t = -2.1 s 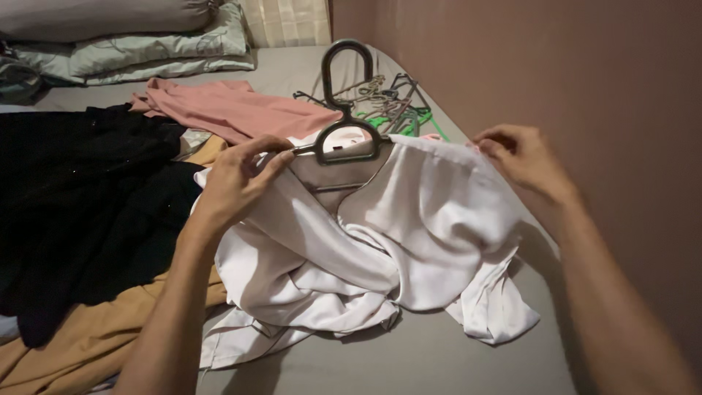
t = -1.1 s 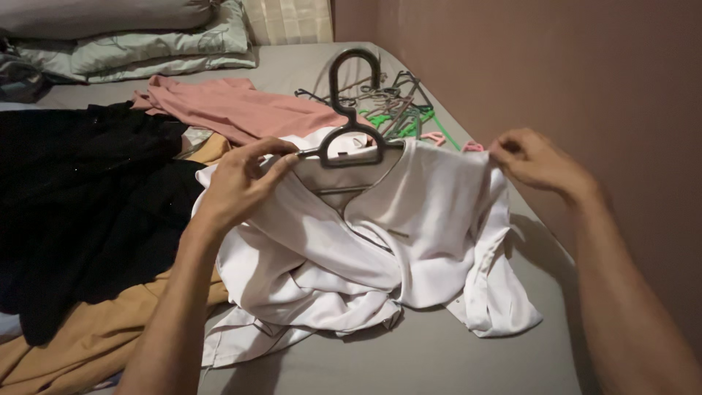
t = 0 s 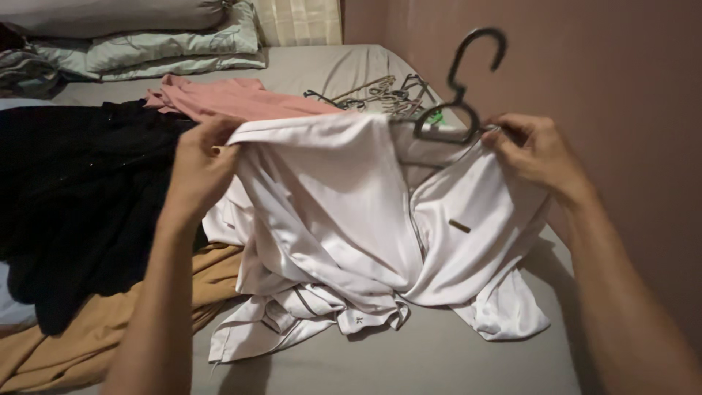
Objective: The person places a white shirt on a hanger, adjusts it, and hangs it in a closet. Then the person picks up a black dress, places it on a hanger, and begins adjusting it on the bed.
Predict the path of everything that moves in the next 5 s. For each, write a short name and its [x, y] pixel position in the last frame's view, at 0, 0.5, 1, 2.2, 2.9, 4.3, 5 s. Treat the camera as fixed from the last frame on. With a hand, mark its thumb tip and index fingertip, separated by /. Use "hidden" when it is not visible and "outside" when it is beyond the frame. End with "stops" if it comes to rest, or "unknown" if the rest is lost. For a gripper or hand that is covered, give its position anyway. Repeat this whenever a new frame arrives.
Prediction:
white zip-front shirt: [389, 236] [393, 255] [393, 256] [394, 259] [369, 231] outside outside
dark gray plastic hanger: [446, 132] [419, 148] [406, 163] [386, 157] [375, 97] hidden hidden
left hand: [241, 140]/[249, 125] [334, 161]/[325, 148] [338, 167]/[335, 163] [338, 165]/[329, 147] [321, 99]/[315, 83] unknown
right hand: [492, 137]/[483, 127] [461, 148]/[451, 138] [447, 159]/[436, 144] [450, 153]/[441, 146] [440, 102]/[439, 94] unknown

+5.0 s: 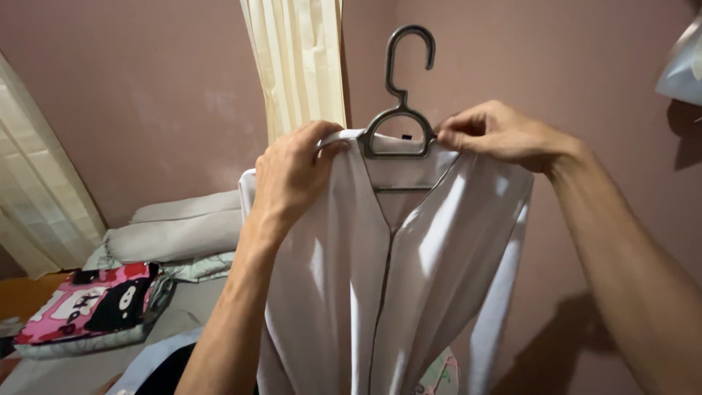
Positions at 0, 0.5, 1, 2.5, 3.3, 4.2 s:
white zip-front shirt: [384, 280] [381, 288] [393, 303] [360, 310] [371, 297] [371, 311]
dark gray plastic hanger: [398, 143] [395, 155] [393, 168] [375, 177] [412, 165] [402, 180]
left hand: [345, 141]/[338, 131] [344, 156]/[338, 142] [375, 161]/[370, 155] [363, 162]/[361, 147] [254, 238]/[262, 221] [264, 310]/[255, 310]
right hand: [447, 143]/[437, 132] [436, 147]/[427, 136] [418, 155]/[408, 148] [454, 173]/[444, 163] [456, 166]/[449, 161] [448, 179]/[439, 173]

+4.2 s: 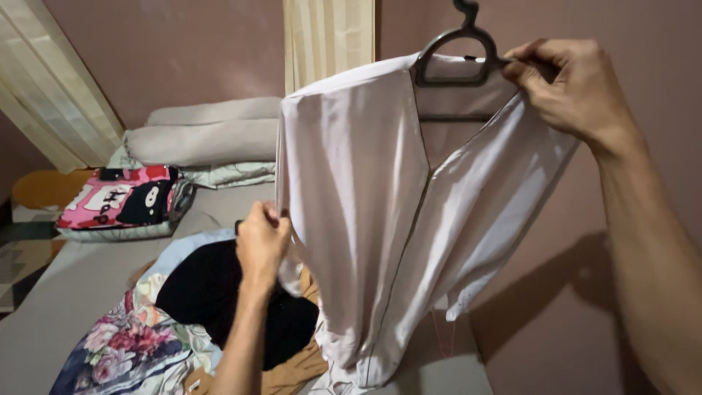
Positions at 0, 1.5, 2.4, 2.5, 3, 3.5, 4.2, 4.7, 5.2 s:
white zip-front shirt: [400, 225] [391, 239] [456, 208] [460, 206] [496, 192] [502, 194] [623, 237] outside hidden
dark gray plastic hanger: [454, 70] [448, 119] [481, 73] [481, 70] [487, 49] [500, 46] outside outside hidden
left hand: [284, 218]/[275, 217] [379, 326]/[366, 329] [436, 184]/[445, 171] [446, 155]/[447, 143] [483, 146]/[486, 122] [491, 135]/[501, 99] [645, 171]/[676, 126] outside unknown
right hand: [518, 68]/[506, 60] [512, 108]/[508, 108] [543, 72]/[538, 60] [548, 71]/[541, 59] [564, 67]/[548, 49] [580, 73]/[561, 53] outside unknown

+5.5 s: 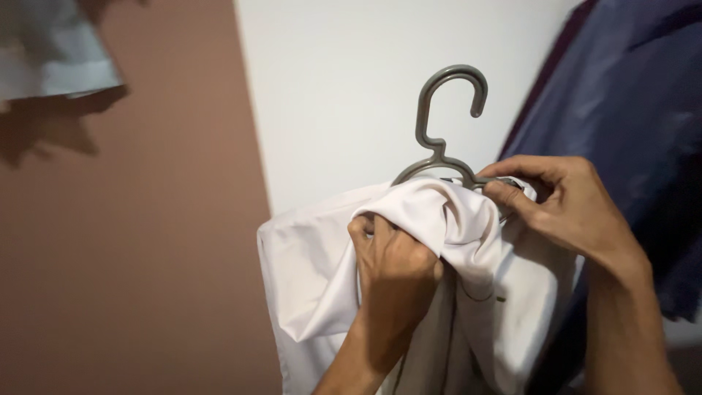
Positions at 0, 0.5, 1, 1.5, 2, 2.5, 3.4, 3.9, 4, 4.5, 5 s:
white zip-front shirt: [450, 285] [500, 276] [561, 283] [599, 287] [613, 284] [552, 147] [640, 83] [619, 117] [612, 123] [551, 167] [487, 233]
dark gray plastic hanger: [437, 169] [499, 164] [578, 163] [626, 166] [655, 162] outside outside outside outside outside [655, 108]
left hand: [429, 243]/[432, 234] [489, 230]/[493, 214] [561, 245]/[570, 213] [602, 234]/[597, 218] [618, 228]/[620, 216] outside outside outside outside outside [616, 232]/[620, 216]
right hand: [492, 194]/[484, 180] [552, 188]/[545, 178] [622, 179]/[622, 180] [679, 183]/[674, 182] outside/[693, 193] outside outside outside outside outside [654, 165]/outside

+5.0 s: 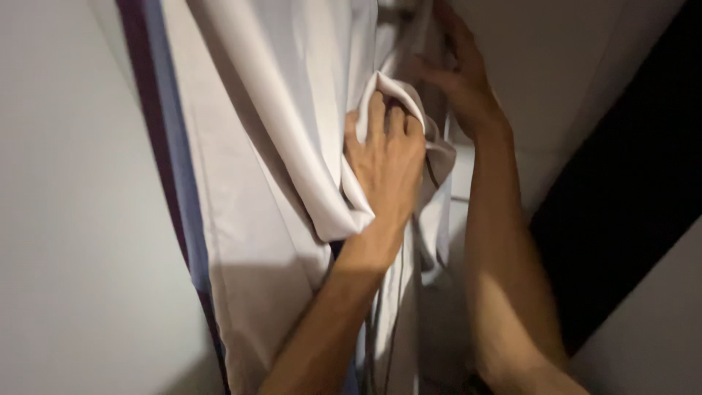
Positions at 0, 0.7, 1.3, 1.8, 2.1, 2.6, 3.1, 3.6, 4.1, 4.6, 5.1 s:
white zip-front shirt: [318, 187] [267, 272] [281, 266] [306, 259] [325, 257] [328, 181] [263, 200] [334, 134] [338, 131] [333, 165] [284, 233]
dark gray plastic hanger: [395, 13] [395, 13] [395, 13] [395, 13] [395, 13] [395, 13] [395, 13] outside outside outside hidden
left hand: [409, 139]/[407, 123] [341, 287]/[336, 268] [353, 334]/[327, 326] [335, 329]/[326, 331] [351, 353]/[342, 349] [372, 291]/[346, 321] [298, 137]/[302, 92] outside outside outside [214, 247]/[199, 247]
right hand: [414, 67]/[442, 6] [361, 284]/[357, 286] [357, 280]/[366, 268] [398, 229]/[395, 235] [409, 243]/[414, 247] [413, 171]/[433, 155] [380, 66]/[388, 55] outside outside outside [378, 172]/[386, 150]

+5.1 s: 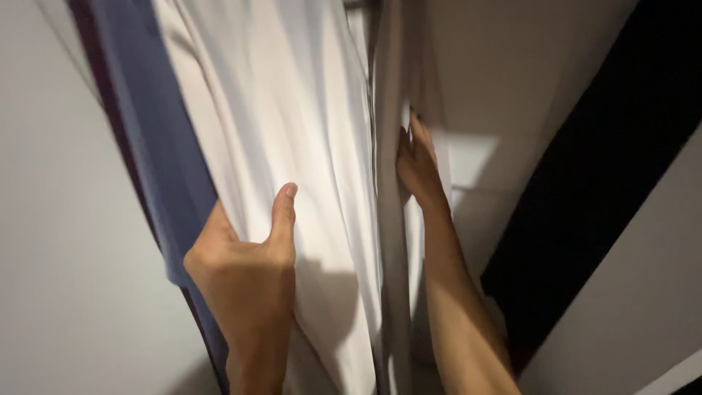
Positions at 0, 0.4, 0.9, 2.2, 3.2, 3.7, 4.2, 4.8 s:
white zip-front shirt: [324, 187] [295, 239] [266, 266] [224, 328] [248, 318] [238, 315] [249, 308] [261, 292]
left hand: [286, 187]/[267, 188] [285, 300]/[263, 298] [307, 392]/outside outside outside outside outside/[306, 383] outside/[301, 393]
right hand: [405, 132]/[411, 111] [387, 178]/[391, 160] [333, 274]/[334, 275] [328, 279]/[327, 280] [338, 330]/[339, 335] [291, 324]/[281, 335] [316, 315]/[303, 320] [319, 356]/[333, 330]

